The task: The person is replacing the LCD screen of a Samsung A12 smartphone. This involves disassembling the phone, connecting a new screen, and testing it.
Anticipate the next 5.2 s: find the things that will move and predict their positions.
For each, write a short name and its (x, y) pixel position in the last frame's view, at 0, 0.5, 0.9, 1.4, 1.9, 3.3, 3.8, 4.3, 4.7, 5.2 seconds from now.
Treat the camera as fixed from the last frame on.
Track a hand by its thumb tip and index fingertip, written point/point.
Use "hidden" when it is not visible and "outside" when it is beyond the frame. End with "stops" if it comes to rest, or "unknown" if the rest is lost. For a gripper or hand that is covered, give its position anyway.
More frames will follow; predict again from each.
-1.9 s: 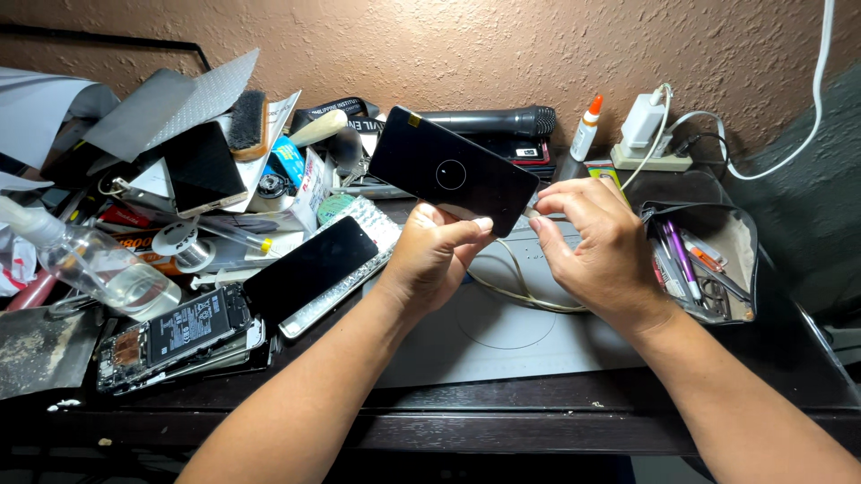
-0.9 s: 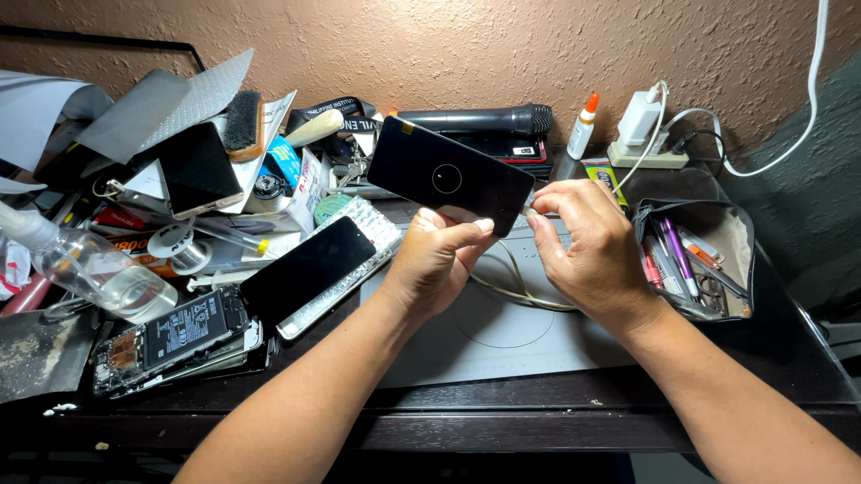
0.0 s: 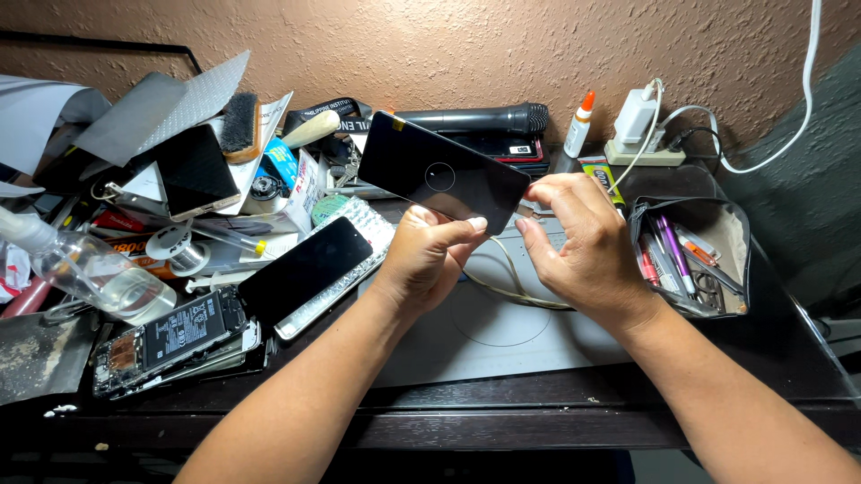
black smartphone with yellow screen tab: (444, 173) (442, 175) (446, 175) (447, 177) (447, 178) (455, 187) stops
left hand: (485, 225)/(476, 218) (492, 221)/(479, 219) (495, 218)/(479, 215) (496, 222)/(479, 217) (497, 223)/(481, 217) (508, 233)/(499, 209) (513, 233)/(502, 210) (513, 234)/(507, 213) stops
right hand: (525, 217)/(525, 200) (527, 213)/(527, 188) (545, 200)/(530, 186) (561, 189)/(533, 182) (563, 188)/(535, 182) (505, 245)/(518, 158) stops

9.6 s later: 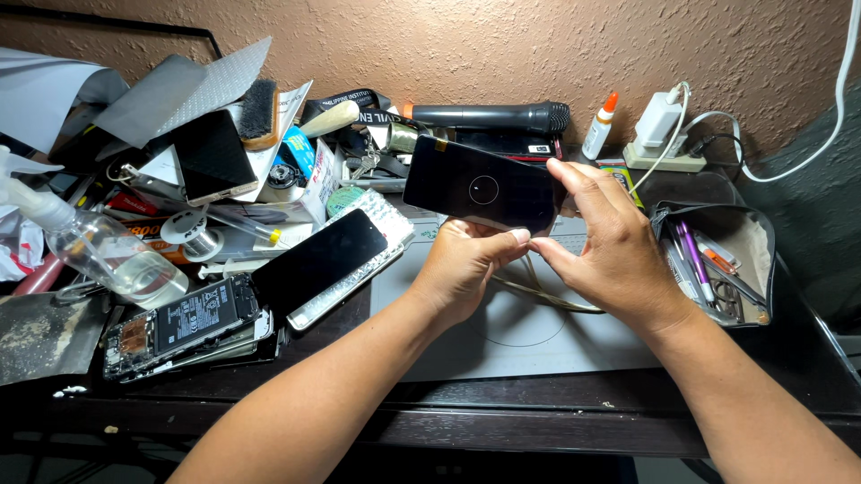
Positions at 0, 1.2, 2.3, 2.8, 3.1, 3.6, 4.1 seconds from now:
left hand: (538, 235)/(529, 216) (535, 240)/(526, 219) (536, 237)/(528, 218) (538, 235)/(524, 224) (543, 230)/(526, 221) (535, 225)/(518, 216) (524, 229)/(505, 215)

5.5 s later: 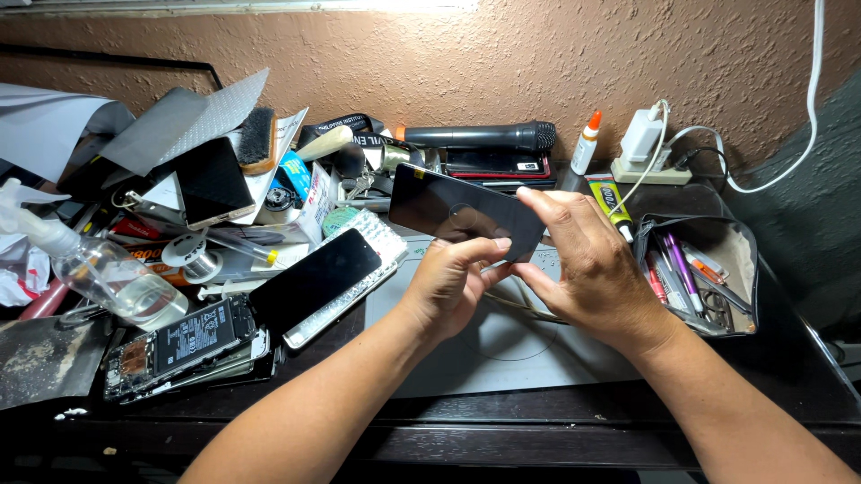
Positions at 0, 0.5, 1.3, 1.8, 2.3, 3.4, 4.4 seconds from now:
black smartphone with yellow screen tab: (467, 215) (468, 213) (476, 210) (477, 211) (477, 211) (482, 211) (478, 235)
left hand: (511, 241)/(494, 232) (512, 246)/(499, 230) (502, 239)/(501, 241) (506, 233)/(496, 229) (514, 245)/(488, 235) (515, 247)/(519, 231) (482, 219)/(472, 241)
right hand: (518, 265)/(517, 190) (519, 267)/(518, 189) (530, 263)/(530, 182) (530, 263)/(532, 189) (528, 259)/(531, 185) (533, 247)/(536, 192) (506, 284)/(521, 225)

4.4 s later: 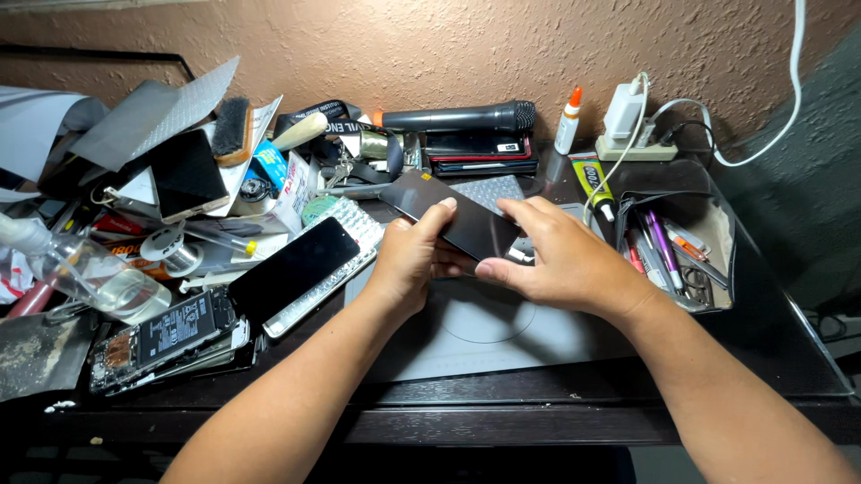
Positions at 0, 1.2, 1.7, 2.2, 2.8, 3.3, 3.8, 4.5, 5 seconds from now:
black smartphone with yellow screen tab: (455, 218) (490, 228) (495, 231) (493, 227) (508, 246) (507, 260) (514, 258) (510, 263) (495, 269)
left hand: (458, 201)/(452, 225) (502, 267)/(491, 248) (506, 271)/(492, 256) (523, 266)/(506, 241) (518, 300)/(517, 252) (498, 319)/(507, 296) (516, 322)/(517, 302) (502, 326)/(500, 308) (469, 340)/(480, 311)
right hand: (481, 266)/(498, 207) (533, 266)/(500, 193) (538, 261)/(500, 191) (529, 255)/(494, 181) (567, 263)/(504, 205) (569, 261)/(502, 214) (567, 259)/(503, 204) (561, 266)/(514, 209) (556, 270)/(516, 206)

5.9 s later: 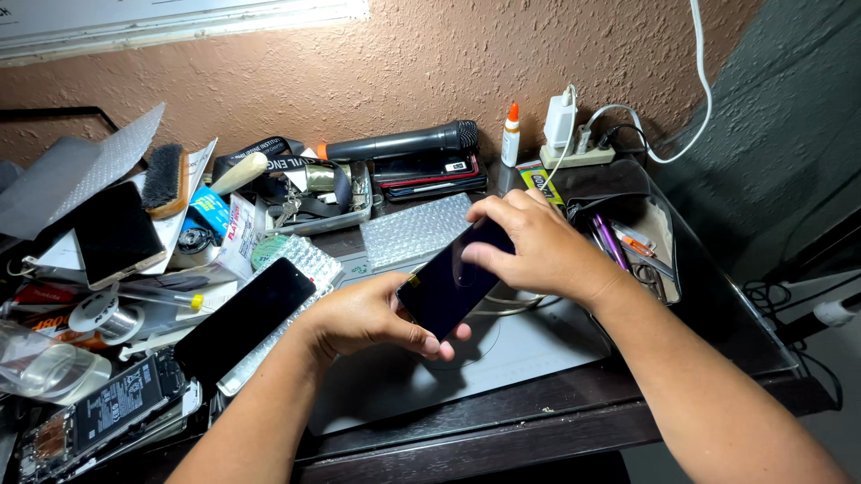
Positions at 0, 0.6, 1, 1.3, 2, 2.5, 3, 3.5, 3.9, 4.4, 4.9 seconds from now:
black smartphone with yellow screen tab: (455, 277) (453, 279) (448, 277) (446, 272) (444, 270) (433, 259) (419, 246) (421, 253) (425, 261) (432, 265) (447, 224)
left hand: (445, 355)/(456, 325) (441, 355)/(457, 324) (427, 352)/(447, 322) (422, 347)/(443, 321) (421, 339)/(437, 315) (423, 308)/(429, 301) (387, 283)/(410, 261) (398, 292)/(417, 263) (406, 297)/(419, 280) (410, 304)/(424, 292) (430, 284)/(432, 268)
right hand: (462, 255)/(466, 219) (463, 262)/(472, 219) (482, 262)/(472, 214) (501, 220)/(470, 193) (505, 215)/(469, 192) (500, 210)/(468, 185) (534, 167)/(510, 148) (510, 194)/(489, 189) (477, 289)/(446, 201) (480, 279)/(443, 222) (468, 250)/(467, 181)

